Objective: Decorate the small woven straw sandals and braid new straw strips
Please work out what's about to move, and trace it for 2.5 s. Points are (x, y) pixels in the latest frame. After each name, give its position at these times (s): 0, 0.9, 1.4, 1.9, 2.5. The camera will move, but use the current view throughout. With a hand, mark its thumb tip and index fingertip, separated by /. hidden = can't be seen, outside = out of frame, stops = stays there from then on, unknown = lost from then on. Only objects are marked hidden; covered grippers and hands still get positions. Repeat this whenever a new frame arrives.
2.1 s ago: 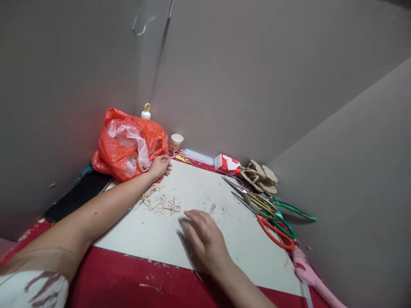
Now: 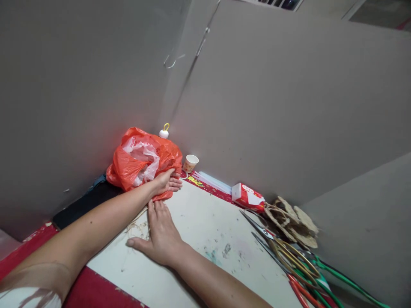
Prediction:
small pile of straw scraps: (139, 229) (141, 249) (141, 249) (128, 237) (151, 226)
right hand: (130, 241)/(151, 200) (167, 253)/(170, 214) outside/(183, 257) (124, 247)/(145, 208) (152, 239)/(169, 207)

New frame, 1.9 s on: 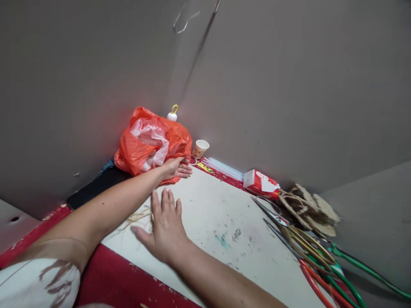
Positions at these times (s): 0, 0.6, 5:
small pile of straw scraps: (138, 219) (160, 209) hidden
left hand: (184, 157)/(189, 162) (185, 158)/(189, 163) (198, 165)/(212, 169)
right hand: (136, 228)/(154, 192) (162, 221)/(178, 191) (200, 165)/(200, 156)

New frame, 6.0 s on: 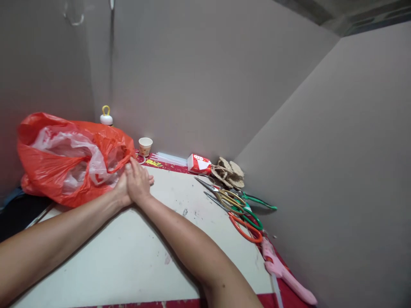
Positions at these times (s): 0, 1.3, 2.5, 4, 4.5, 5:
red plastic bag: (74, 159) (74, 159) (85, 173) (98, 179) (99, 177) (96, 175)
left hand: (136, 166)/(150, 163) (127, 150)/(143, 157) (104, 147)/(106, 144) unknown
right hand: (130, 167)/(132, 159) (151, 183)/(147, 183) (131, 177)/(130, 182) (154, 143)/(152, 141) (159, 144)/(155, 138) (157, 141)/(156, 139)

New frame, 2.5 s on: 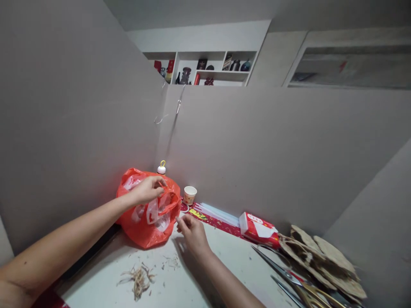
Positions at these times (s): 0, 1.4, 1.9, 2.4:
red plastic bag: (149, 208) (157, 215) (158, 214) (153, 211)
right hand: (178, 221)/(177, 226) (202, 194)/(200, 191) (207, 195)/(203, 190) (205, 192)/(203, 190)

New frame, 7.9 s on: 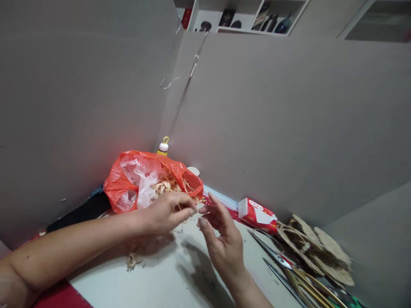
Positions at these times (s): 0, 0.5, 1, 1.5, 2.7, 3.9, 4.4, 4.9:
long flat straw strip: hidden hidden hidden hidden hidden (170, 173) (180, 179) (195, 208)
left hand: (192, 211)/(195, 216) (188, 181)/(187, 198) (172, 186)/(179, 194) (186, 225)/(197, 239) (177, 176)/(190, 174) (167, 175)/(165, 178) (178, 180)/(172, 180) (193, 204)/(188, 205)
right hand: (202, 220)/(210, 197) (206, 221)/(211, 241) (182, 242)/(177, 242) (201, 225)/(197, 221) (186, 247)/(185, 256) (158, 263)/(169, 278) (191, 228)/(190, 221) (201, 212)/(196, 216)

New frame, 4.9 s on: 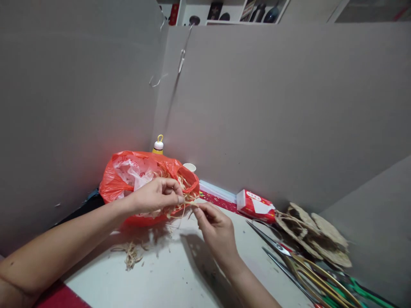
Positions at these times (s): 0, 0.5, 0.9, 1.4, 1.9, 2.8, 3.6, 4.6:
long flat straw strip: (189, 204) (188, 208) (191, 202) (195, 201) (199, 212) (158, 259) (151, 237) (151, 237)
left hand: (185, 200)/(181, 202) (191, 207)/(190, 211) (180, 186)/(173, 192) (185, 186)/(186, 194) (194, 220)/(188, 223) (166, 181)/(173, 171) (193, 216)/(190, 216) (183, 230)/(184, 233)
right hand: (195, 208)/(191, 212) (188, 212)/(186, 228) (203, 208)/(198, 203) (219, 198)/(210, 204) (214, 199)/(204, 200) (165, 242)/(161, 240) (212, 203)/(208, 202) (233, 193)/(225, 208)

